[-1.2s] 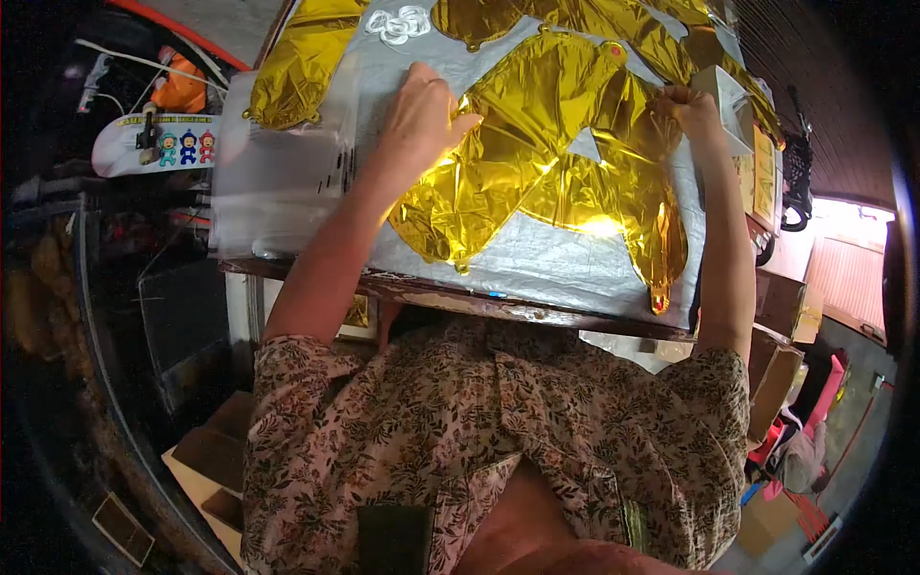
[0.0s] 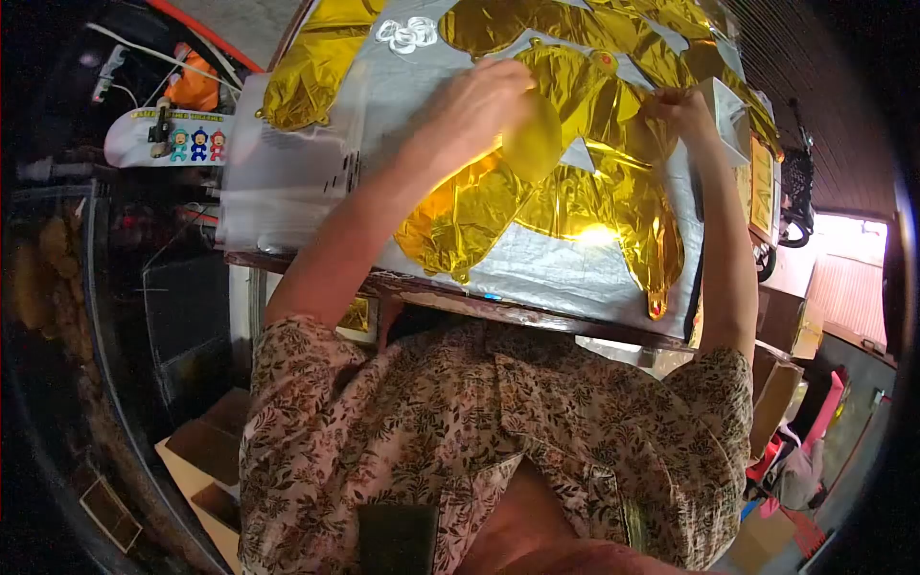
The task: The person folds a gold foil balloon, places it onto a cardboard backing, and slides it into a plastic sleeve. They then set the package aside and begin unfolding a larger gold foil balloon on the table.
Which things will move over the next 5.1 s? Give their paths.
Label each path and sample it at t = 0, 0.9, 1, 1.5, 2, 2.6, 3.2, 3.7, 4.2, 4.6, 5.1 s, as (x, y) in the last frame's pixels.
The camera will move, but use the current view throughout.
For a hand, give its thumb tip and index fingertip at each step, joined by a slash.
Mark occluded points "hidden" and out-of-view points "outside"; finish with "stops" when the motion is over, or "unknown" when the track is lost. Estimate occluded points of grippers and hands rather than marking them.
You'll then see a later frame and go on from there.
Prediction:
gold foil letter A balloon: (568, 144) (575, 139) (575, 139) (575, 151) (509, 137) stops
gold foil letter A balloon: hidden hidden hidden hidden hidden (738, 56) (720, 56) (771, 121) (755, 101) (726, 61) (707, 81)
left hand: (529, 107)/(527, 86) (563, 111)/(561, 83) (565, 110)/(561, 83) (564, 109)/(561, 79) (562, 114)/(564, 83) (774, 142)/(771, 132) (770, 142)/(767, 139) (785, 123)/(769, 116) (769, 107)/(754, 90) (766, 18)/(748, 18) unknown
right hand: (648, 106)/(645, 103) (651, 107)/(648, 105) (649, 106)/(647, 104) (650, 103)/(657, 83) (589, 149)/(596, 112) (710, 224)/(719, 199) (772, 242)/(776, 225) (796, 140)/(781, 140) (791, 125)/(790, 123) (767, 116)/(767, 116) unknown

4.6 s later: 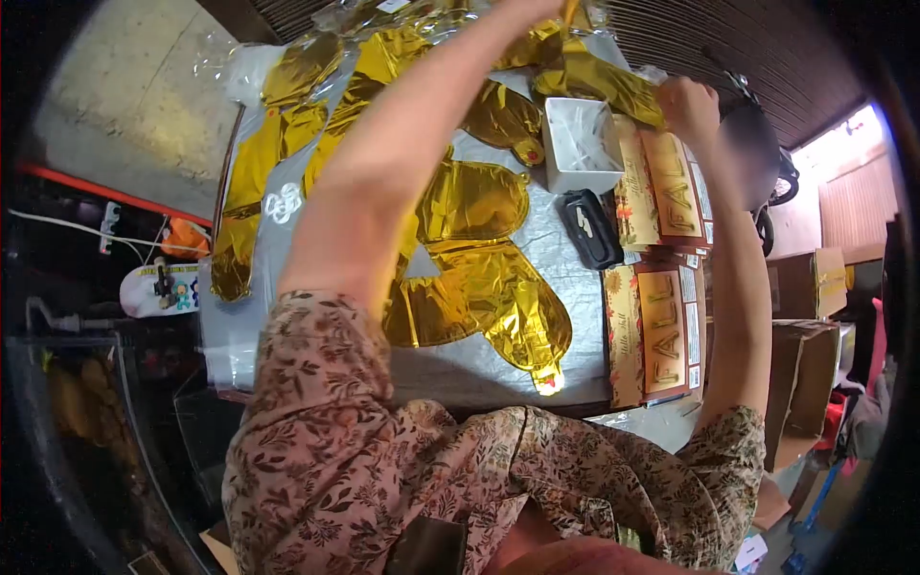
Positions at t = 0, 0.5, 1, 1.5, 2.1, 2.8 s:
gold foil letter A balloon: (568, 60) (533, 107) (483, 177) (422, 269) (440, 289) (440, 283)

